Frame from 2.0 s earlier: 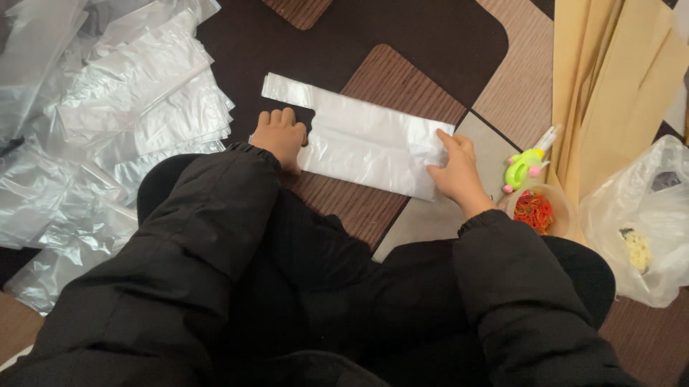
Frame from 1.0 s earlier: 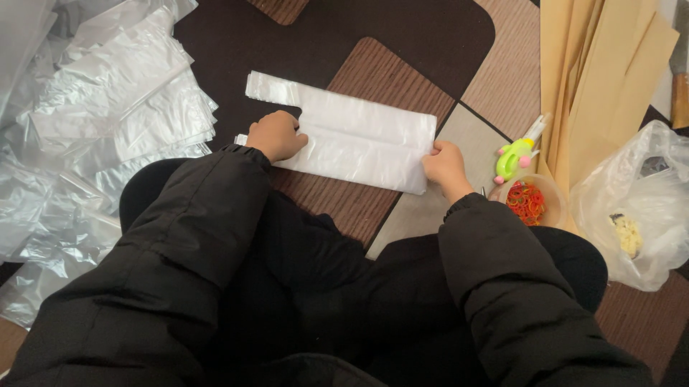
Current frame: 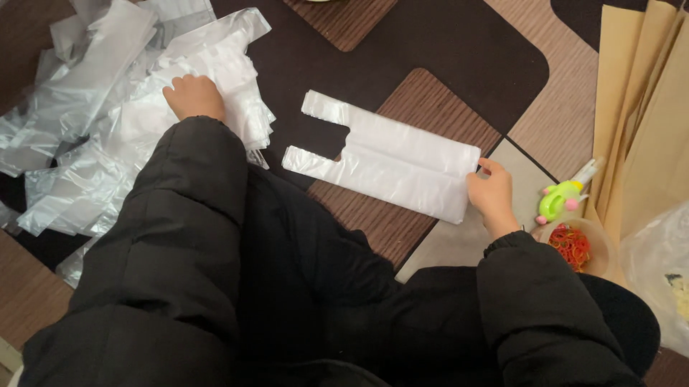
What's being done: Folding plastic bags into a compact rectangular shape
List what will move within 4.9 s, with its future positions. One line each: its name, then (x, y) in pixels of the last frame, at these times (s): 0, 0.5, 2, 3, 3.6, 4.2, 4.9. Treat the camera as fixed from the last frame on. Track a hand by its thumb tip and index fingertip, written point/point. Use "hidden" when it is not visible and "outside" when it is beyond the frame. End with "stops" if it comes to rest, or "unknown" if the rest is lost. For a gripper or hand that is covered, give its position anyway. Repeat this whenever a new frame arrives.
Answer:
translucent white plastic bag: (199, 102) (233, 96) (393, 163) (400, 164) (398, 158) stops
translucent white plastic bag: hidden hidden hidden hidden hidden (203, 87) (398, 167)
left hand: (208, 96)/(203, 93) (279, 118)/(271, 102) (331, 116)/(326, 113) (352, 149)/(339, 155) (250, 83)/(254, 80) (189, 89)/(188, 82) (365, 179)/(374, 182)
right hand: (469, 179)/(480, 165) (451, 159)/(461, 134) (465, 174)/(469, 185) (464, 189)/(467, 181) (476, 179)/(484, 171) (474, 162)/(483, 152) (417, 203)/(445, 156)

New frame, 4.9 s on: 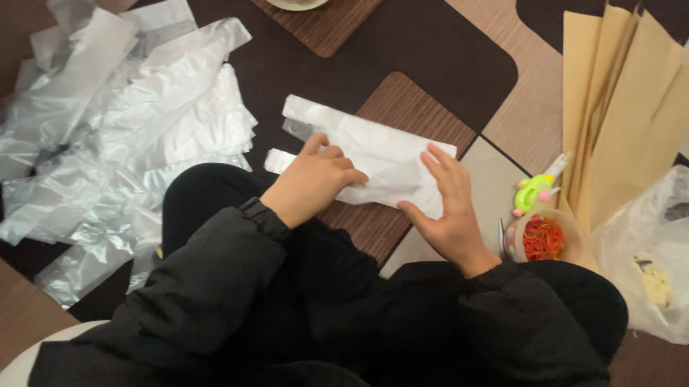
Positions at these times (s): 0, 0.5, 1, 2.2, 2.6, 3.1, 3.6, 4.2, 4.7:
translucent white plastic bag: (379, 167) (400, 184) (370, 159) (383, 163) (387, 162) (385, 161) (387, 160) (391, 160) (387, 169)
left hand: (348, 179)/(357, 182) (324, 199)/(314, 186) (300, 110)/(299, 93) (339, 153)/(321, 150) (334, 151)/(323, 148) (331, 147)/(325, 152) (335, 148)/(330, 144) (334, 144)/(334, 138) (181, 120)/(158, 110)
right hand: (398, 200)/(423, 153) (478, 164)/(480, 162) (444, 169)/(445, 174) (448, 186)/(460, 182) (448, 188)/(452, 183) (451, 189)/(453, 180) (453, 192)/(453, 182) (456, 188)/(458, 179) (467, 177)/(469, 170)

